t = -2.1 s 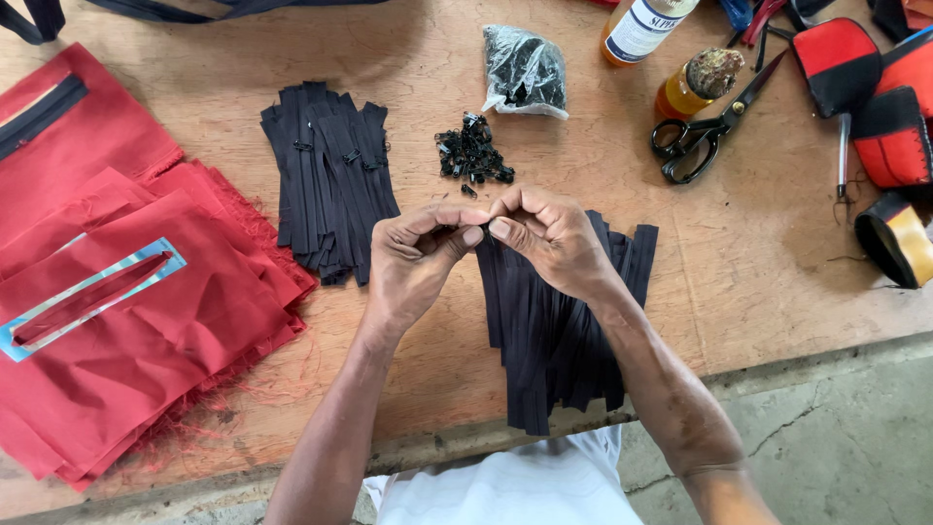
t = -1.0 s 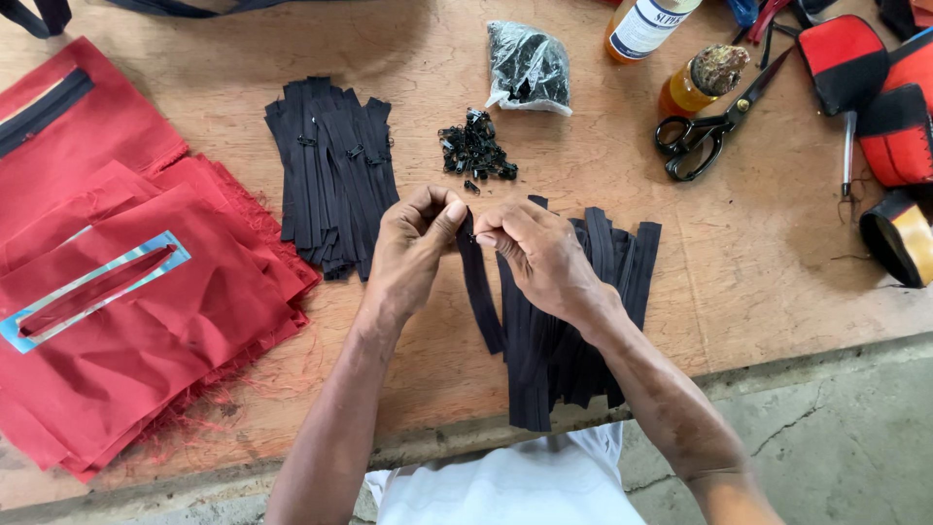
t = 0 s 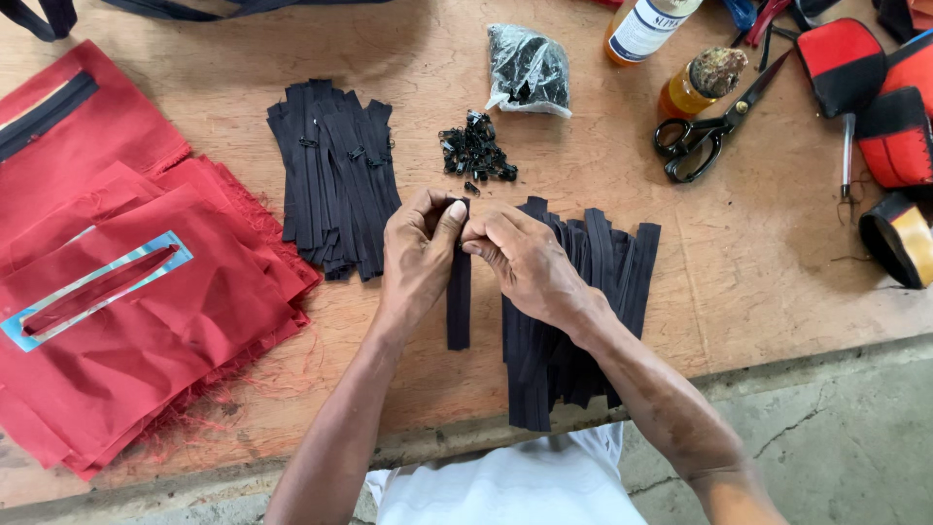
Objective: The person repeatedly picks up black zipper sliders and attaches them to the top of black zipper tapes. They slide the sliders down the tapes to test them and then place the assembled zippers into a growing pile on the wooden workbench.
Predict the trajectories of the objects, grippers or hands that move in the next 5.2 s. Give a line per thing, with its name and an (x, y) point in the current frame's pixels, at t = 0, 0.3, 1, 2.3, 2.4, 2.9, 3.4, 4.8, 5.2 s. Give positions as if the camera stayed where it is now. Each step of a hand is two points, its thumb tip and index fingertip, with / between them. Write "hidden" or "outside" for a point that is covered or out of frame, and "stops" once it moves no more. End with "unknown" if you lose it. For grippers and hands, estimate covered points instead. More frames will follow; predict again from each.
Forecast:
black zipper tape: (459, 277) (442, 261) hidden hidden hidden hidden hidden hidden hidden
black zipper tape: hidden hidden hidden (510, 316) (506, 309) (484, 284) (486, 288) (486, 296) (483, 297)
left hand: (462, 205)/(466, 208) (439, 192)/(441, 194) (451, 204)/(445, 210) (500, 249)/(500, 245) (497, 250)/(496, 251) (460, 214)/(466, 218) (475, 227)/(470, 211) (487, 230)/(471, 209) (486, 229)/(473, 204)
right hand: (465, 245)/(471, 238) (499, 239)/(497, 227) (519, 269)/(522, 265) (506, 255)/(505, 247) (506, 253)/(506, 244) (517, 223)/(515, 214) (520, 191)/(513, 188) (500, 217)/(494, 201) (496, 220)/(492, 205)

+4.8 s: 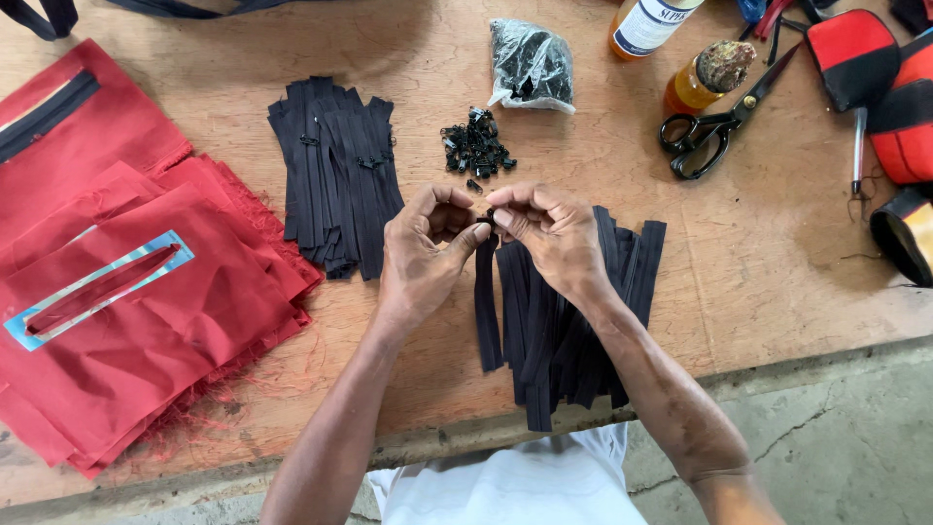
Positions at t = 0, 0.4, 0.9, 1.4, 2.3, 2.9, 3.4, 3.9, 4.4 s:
small black zipper slider: (491, 217) (488, 220) (487, 219) (488, 220) (487, 215) (486, 226) (487, 221) (474, 234) (476, 236)
left hand: (486, 228)/(469, 207) (485, 228)/(472, 203) (474, 226)/(476, 204) (477, 226)/(480, 205) (480, 227)/(483, 203) (481, 228)/(485, 211) (480, 229)/(477, 203) (467, 211)/(469, 220) (457, 196)/(467, 211)
right hand: (499, 215)/(494, 200) (496, 218)/(491, 204) (500, 219)/(494, 218) (502, 224)/(499, 225) (500, 219)/(492, 219) (494, 224)/(492, 223) (494, 223)/(490, 219) (472, 255)/(484, 227) (486, 235)/(483, 229)

